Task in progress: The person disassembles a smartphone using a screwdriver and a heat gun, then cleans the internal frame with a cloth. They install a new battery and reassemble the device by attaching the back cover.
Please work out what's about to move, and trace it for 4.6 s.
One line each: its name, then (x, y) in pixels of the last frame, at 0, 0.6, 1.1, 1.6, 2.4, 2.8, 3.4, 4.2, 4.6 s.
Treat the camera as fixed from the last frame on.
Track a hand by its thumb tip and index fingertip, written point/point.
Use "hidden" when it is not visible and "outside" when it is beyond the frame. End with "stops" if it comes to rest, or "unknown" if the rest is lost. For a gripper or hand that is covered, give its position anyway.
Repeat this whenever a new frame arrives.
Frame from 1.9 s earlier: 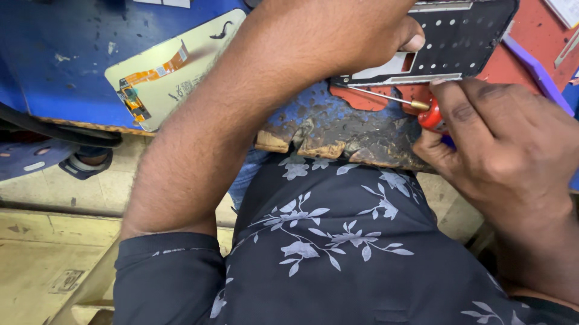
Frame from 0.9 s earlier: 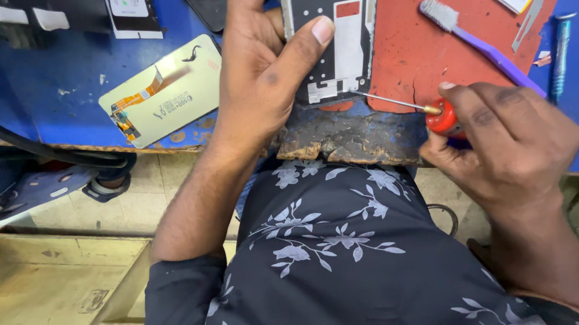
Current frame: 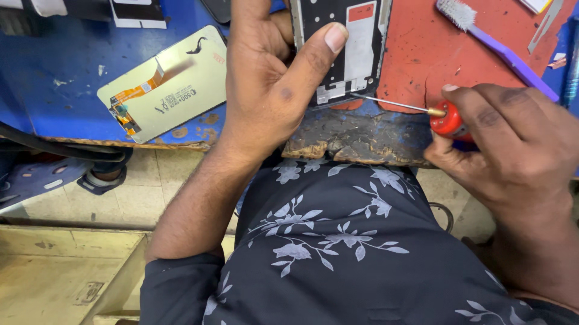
black smartphone frame: (342, 38) (340, 38) (316, 21) (304, 11) (299, 10) (297, 9) (281, 11) (258, 56) (257, 67)
red rotary tool with metal tip: (452, 122) (440, 123) (455, 113) (464, 104) (440, 113) (408, 131) (456, 118) (450, 139) (440, 149)
left hand: (333, 32)/outside (336, 31)/outside (305, 9)/outside (293, 18)/outside (285, 18)/outside (283, 17)/outside (299, 51)/(285, 3) (308, 156)/outside (316, 167)/outside
right hand: (439, 116)/(457, 95) (422, 126)/(438, 96) (429, 113)/(454, 83) (433, 105)/(472, 71) (410, 111)/(443, 76) (391, 130)/(412, 99) (424, 118)/(459, 83) (428, 136)/(451, 109) (426, 146)/(441, 119)

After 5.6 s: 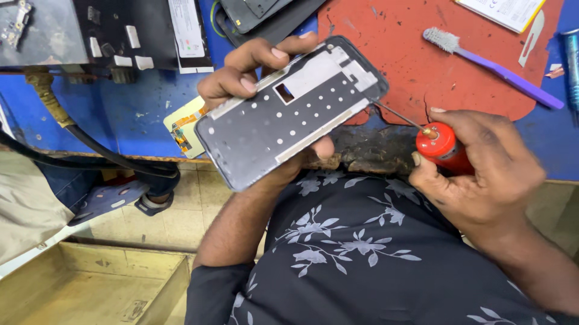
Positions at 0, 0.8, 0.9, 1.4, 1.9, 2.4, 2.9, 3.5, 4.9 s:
black smartphone frame: (289, 112) (299, 110) (300, 109) (303, 109) (307, 109) (288, 119) (320, 159) (321, 163) (331, 158)
red rotary tool with metal tip: (445, 149) (410, 154) (421, 152) (398, 162) (376, 182) (458, 148) (433, 130) (431, 128) (427, 142)
left hand: (335, 156)/(259, 90) (342, 134)/(268, 99) (345, 128)/(269, 96) (343, 111)/(273, 86) (355, 130)/(271, 89) (277, 153)/(262, 22) (293, 154)/(350, 83) (300, 154)/(353, 103) (331, 169)/(360, 103)
right hand: (421, 149)/(444, 113) (390, 159)/(408, 121) (396, 152)/(416, 114) (377, 164)/(392, 130) (363, 181)/(367, 151) (425, 146)/(447, 118) (416, 128)/(434, 99) (414, 125)/(428, 96) (407, 147)/(425, 108)

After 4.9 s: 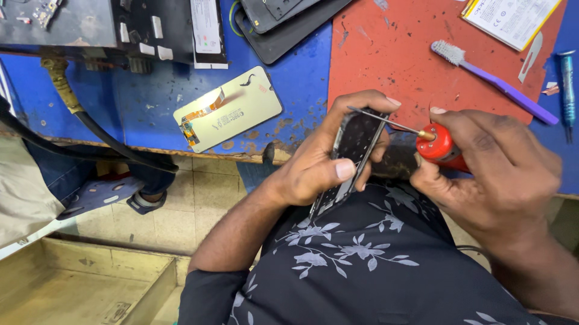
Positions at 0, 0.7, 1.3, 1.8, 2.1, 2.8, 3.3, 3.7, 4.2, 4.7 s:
black smartphone frame: (349, 158) (350, 154) (351, 154) (352, 147) (353, 147) (347, 150) (343, 162) (346, 167) (346, 166) (349, 172)
red rotary tool with metal tip: (443, 148) (442, 152) (459, 146) (460, 150) (461, 151) (488, 138) (483, 134) (473, 137) (473, 136) (453, 136)
left hand: (351, 168)/(381, 107) (359, 171)/(383, 103) (359, 162)/(382, 97) (367, 163)/(377, 101) (366, 165)/(376, 102) (347, 137)/(372, 90) (335, 139)/(375, 103) (346, 153)/(384, 108) (351, 151)/(383, 109) (358, 156)/(385, 118)
right hand: (422, 153)/(444, 115) (426, 152)/(445, 124) (433, 145)/(459, 114) (444, 146)/(464, 117) (443, 150)/(465, 118) (462, 139)/(489, 105) (462, 136)/(482, 106) (465, 133)/(477, 108) (466, 132)/(476, 106) (441, 134)/(458, 110)

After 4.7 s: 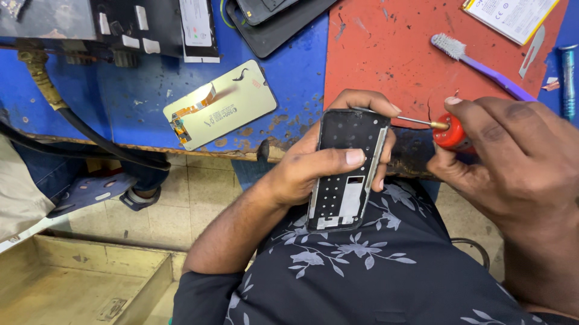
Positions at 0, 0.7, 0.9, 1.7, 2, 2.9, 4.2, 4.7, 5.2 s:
black smartphone frame: (347, 172) (347, 172) (348, 172) (349, 174) (350, 174) (351, 170) hidden (254, 122) (253, 118)
red rotary tool with metal tip: (454, 135) (454, 134) (454, 134) (441, 138) (440, 138) (489, 126) hidden hidden hidden
left hand: (357, 155)/(385, 116) (355, 155)/(387, 121) (358, 155)/(388, 123) (365, 158)/(391, 126) (365, 157)/(391, 125) (352, 138)/(393, 107) unknown
right hand: (442, 132)/(460, 107) (438, 134)/(458, 106) (442, 132)/(458, 106) (418, 141)/(445, 113) (421, 138)/(445, 113) (459, 132)/(490, 94) outside outside unknown

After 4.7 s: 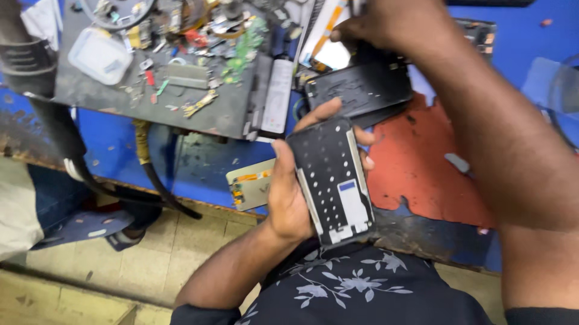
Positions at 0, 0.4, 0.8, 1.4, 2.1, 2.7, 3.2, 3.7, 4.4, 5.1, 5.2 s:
black smartphone frame: (331, 183) (323, 180) (314, 191) (359, 206) (358, 199) (361, 199) (371, 196) stops
display panel with orange flex cable and blue strip: (329, 36) (425, 87) (500, 127) (486, 166) (483, 160) stops
small white cloth: hidden hidden hidden hidden hidden hidden (476, 130) (387, 161) (387, 160) (386, 157) (388, 155)
left hand: (272, 141)/(337, 112) (298, 151)/(332, 119) (318, 170)/(327, 133) (365, 186)/(375, 149) (366, 184)/(378, 145) (365, 181)/(382, 147) (378, 175)/(372, 150) (379, 181)/(376, 159) stops

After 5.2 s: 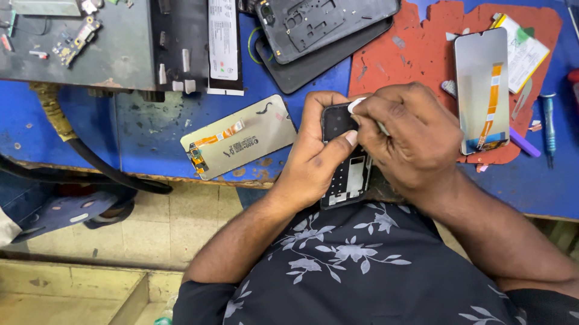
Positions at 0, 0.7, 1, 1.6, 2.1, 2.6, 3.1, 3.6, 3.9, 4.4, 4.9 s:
black smartphone frame: (346, 158) (343, 158) (344, 158) (342, 157) (347, 156) (345, 152) (339, 148) (343, 167) (338, 163) (324, 145) (330, 137)
display panel with orange flex cable and blue strip: (482, 90) (482, 90) (482, 90) (482, 90) (482, 90) (482, 90) (482, 90) (474, 93) (556, 143) (514, 107) (451, 155)
small white cloth: (356, 105) (352, 106) (353, 107) (351, 106) (372, 106) (460, 80) (558, 51) stops
left hand: (351, 134)/(345, 108) (349, 134)/(342, 107) (350, 135)/(343, 107) (350, 134)/(342, 107) (353, 135)/(343, 108) (348, 126)/(342, 98) (316, 106)/(335, 85) (293, 125)/(359, 102) (280, 118)/(347, 97) (260, 124)/(310, 75) (280, 177)/(288, 62)
right hand: (365, 114)/(366, 107) (364, 117)/(363, 108) (360, 115)/(361, 107) (358, 113)/(359, 105) (385, 118)/(391, 114) (501, 104)/(522, 89) (454, 135)/(520, 86) (456, 140)/(535, 67) (558, 143)/(534, 107) (573, 139)/(490, 80) (408, 196)/(453, 129)

